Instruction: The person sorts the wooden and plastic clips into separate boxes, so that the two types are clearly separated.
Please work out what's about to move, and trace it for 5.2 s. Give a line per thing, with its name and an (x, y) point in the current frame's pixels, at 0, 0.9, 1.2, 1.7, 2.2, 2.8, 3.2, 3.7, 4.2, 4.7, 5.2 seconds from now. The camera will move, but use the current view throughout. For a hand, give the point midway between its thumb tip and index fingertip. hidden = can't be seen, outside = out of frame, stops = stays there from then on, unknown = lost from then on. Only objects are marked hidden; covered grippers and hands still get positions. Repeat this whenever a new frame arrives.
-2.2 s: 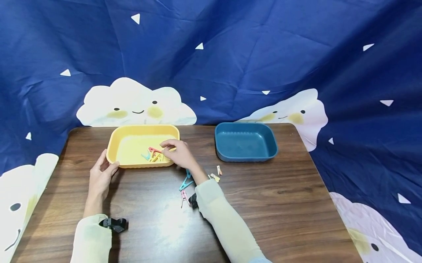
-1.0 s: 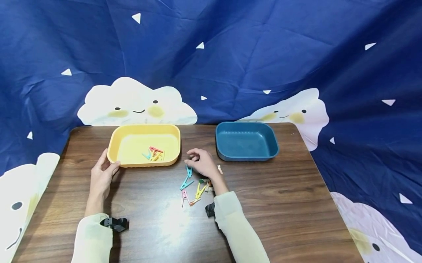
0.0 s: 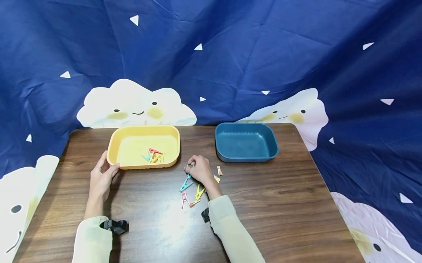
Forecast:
turquoise plastic clothespin: (189, 174) (190, 172) (188, 169) (183, 162) (174, 157) (164, 155) (158, 155) (151, 157) stops
right hand: (191, 166) (193, 163) (192, 160) (187, 152) (178, 147) (167, 144) (163, 144) (156, 148) (156, 148) (163, 144) (188, 153)

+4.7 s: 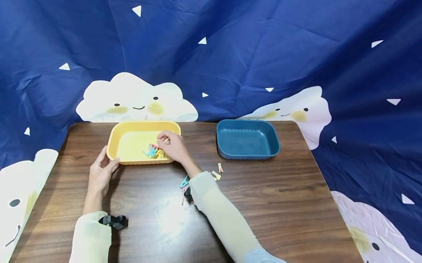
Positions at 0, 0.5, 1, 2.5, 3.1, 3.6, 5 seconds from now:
turquoise plastic clothespin: (185, 183) (185, 183) (185, 183) (186, 179) (186, 177) (184, 170) (157, 146)
right hand: (164, 141) (190, 150) (196, 167) (194, 178) (194, 175) (193, 169) (167, 147)

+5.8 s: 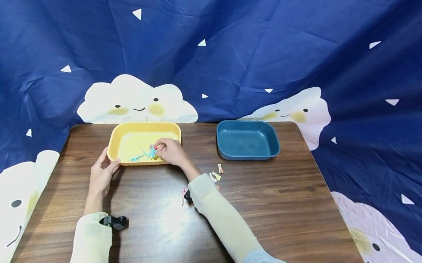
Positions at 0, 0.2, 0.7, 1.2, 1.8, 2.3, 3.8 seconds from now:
yellow plastic clothespin: (199, 191) (199, 191) (199, 191) (199, 191) (199, 191) (199, 191) (192, 178)
right hand: (161, 149) (161, 148) (182, 149) (194, 158) (198, 166) (201, 177) (200, 173)

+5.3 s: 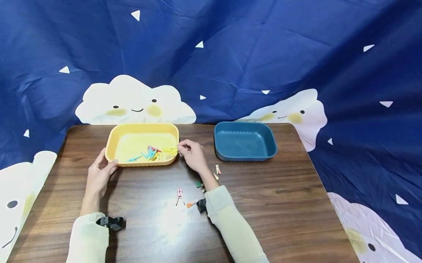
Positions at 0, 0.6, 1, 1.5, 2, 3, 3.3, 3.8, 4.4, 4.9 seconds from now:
yellow plastic clothespin: (170, 151) (160, 149) (152, 150) (142, 149) stops
right hand: (183, 146) (172, 144) (162, 146) (162, 146) (172, 145) (185, 159) (186, 168) (180, 182) (180, 192) (181, 186)

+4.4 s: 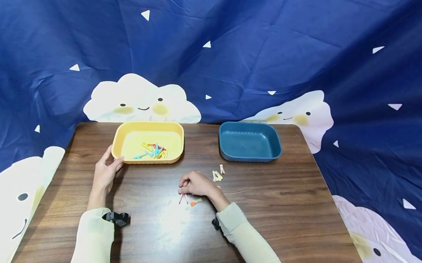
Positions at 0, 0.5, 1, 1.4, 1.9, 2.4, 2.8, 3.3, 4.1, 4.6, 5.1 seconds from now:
pink plastic clothespin: (183, 197) (180, 190) (179, 186) (179, 178) (181, 171) (176, 160) (171, 155) (164, 151) (171, 155) stops
right hand: (184, 190) (186, 185) (187, 182) (188, 175) (190, 167) (185, 157) (180, 152) (174, 149) (175, 146) (182, 142) (205, 141)

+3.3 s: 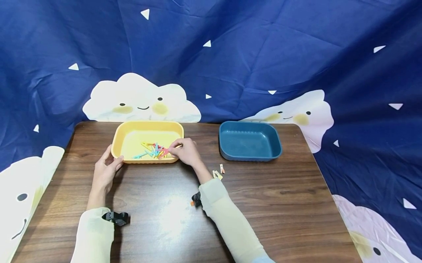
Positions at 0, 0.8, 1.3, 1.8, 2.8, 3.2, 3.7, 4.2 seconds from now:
left hand: (123, 150) (124, 149) (118, 148) (118, 147) (161, 160) (185, 174) (199, 191) (204, 201)
right hand: (174, 149) (175, 146) (182, 142) (205, 140) (250, 137) (260, 138) (273, 139) (282, 141)

